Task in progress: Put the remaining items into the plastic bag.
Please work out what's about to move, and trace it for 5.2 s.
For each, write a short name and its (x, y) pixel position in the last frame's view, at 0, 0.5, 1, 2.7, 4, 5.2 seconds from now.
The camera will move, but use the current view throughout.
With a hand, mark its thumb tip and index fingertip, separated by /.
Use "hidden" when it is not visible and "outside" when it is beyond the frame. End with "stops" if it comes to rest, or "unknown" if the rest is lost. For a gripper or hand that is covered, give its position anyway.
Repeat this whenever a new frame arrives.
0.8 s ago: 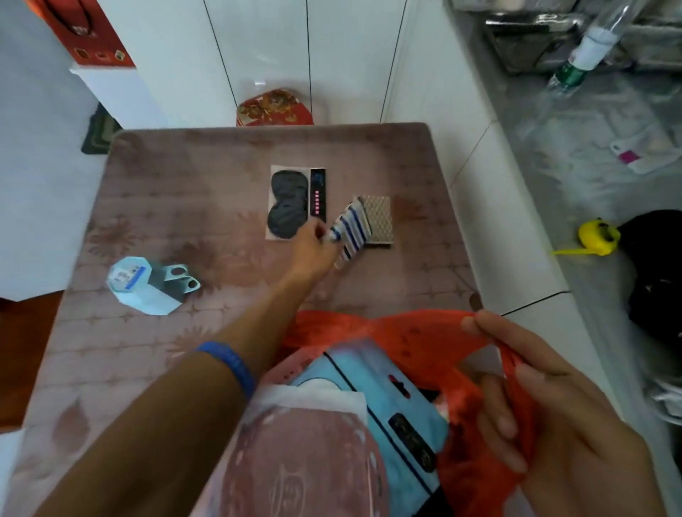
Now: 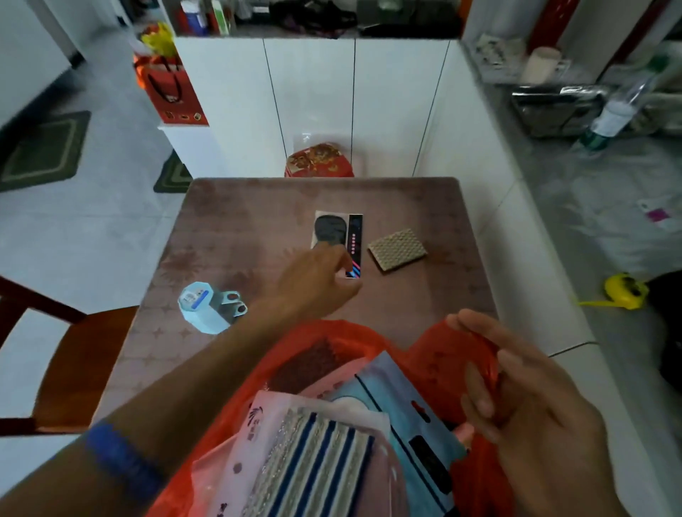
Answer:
beige woven scouring sponge: (397, 249) hidden hidden (298, 384) stops
packaged black eye mask: (337, 239) (337, 239) (337, 239) (324, 253) (345, 460) (345, 460)
light blue faceted cup: (209, 308) (209, 308) (209, 308) (209, 308) (219, 307) outside
red plastic bag: hidden hidden hidden (315, 370) (291, 443) outside

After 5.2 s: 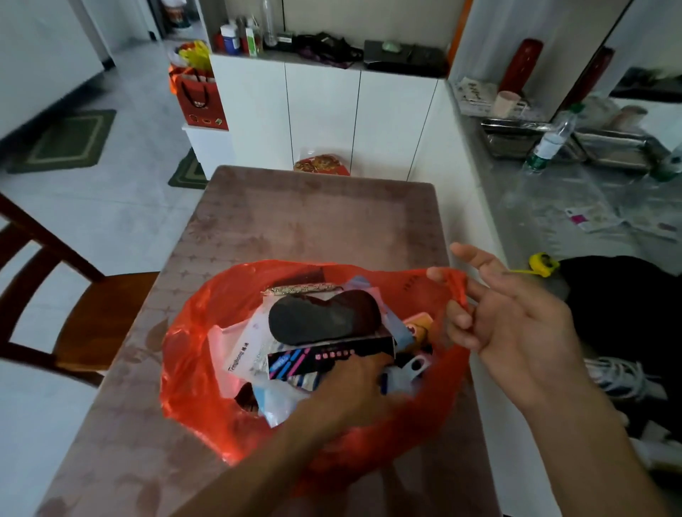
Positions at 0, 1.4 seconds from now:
light blue faceted cup: (403, 376) (349, 267)
red plastic bag: (314, 368) (285, 271)
left hand: (415, 392)/(398, 360) (191, 176)/(201, 183)
right hand: (476, 275)/(448, 249) (397, 199)/(396, 196)

